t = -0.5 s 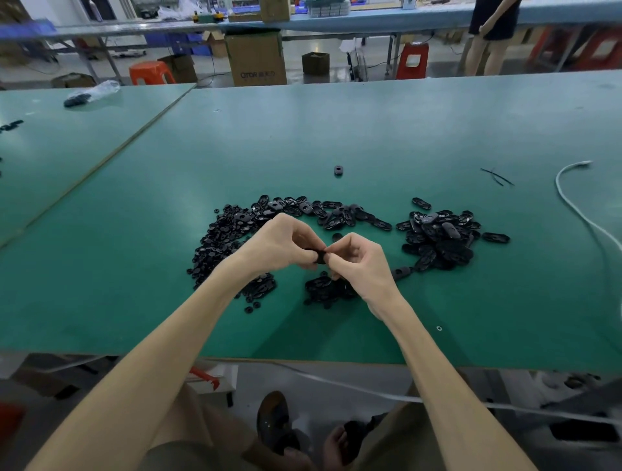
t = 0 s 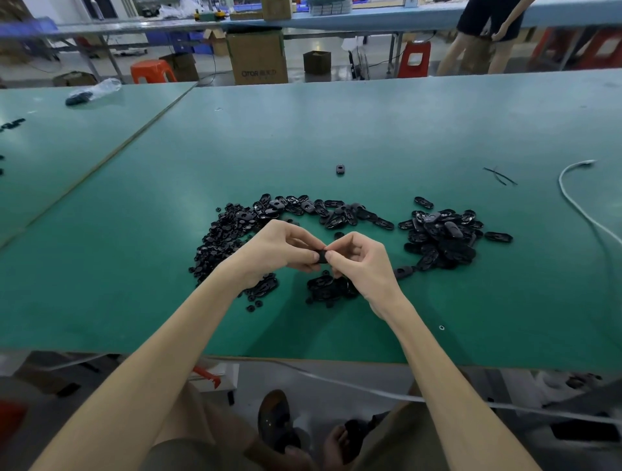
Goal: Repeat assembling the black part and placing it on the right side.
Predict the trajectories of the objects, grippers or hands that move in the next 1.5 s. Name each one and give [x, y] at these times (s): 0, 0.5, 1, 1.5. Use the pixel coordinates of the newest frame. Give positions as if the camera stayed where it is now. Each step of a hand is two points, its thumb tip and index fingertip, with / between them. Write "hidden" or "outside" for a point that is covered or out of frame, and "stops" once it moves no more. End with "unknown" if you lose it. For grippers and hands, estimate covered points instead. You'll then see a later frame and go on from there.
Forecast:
small black plastic part: [323, 256] [325, 257] [326, 256] [400, 206]
left hand: [315, 259]/[320, 252] [317, 261]/[323, 251] [317, 258]/[325, 250] [392, 203]/[396, 199]
right hand: [327, 256]/[329, 254] [329, 257]/[332, 255] [331, 254]/[333, 252] [347, 247]/[339, 242]

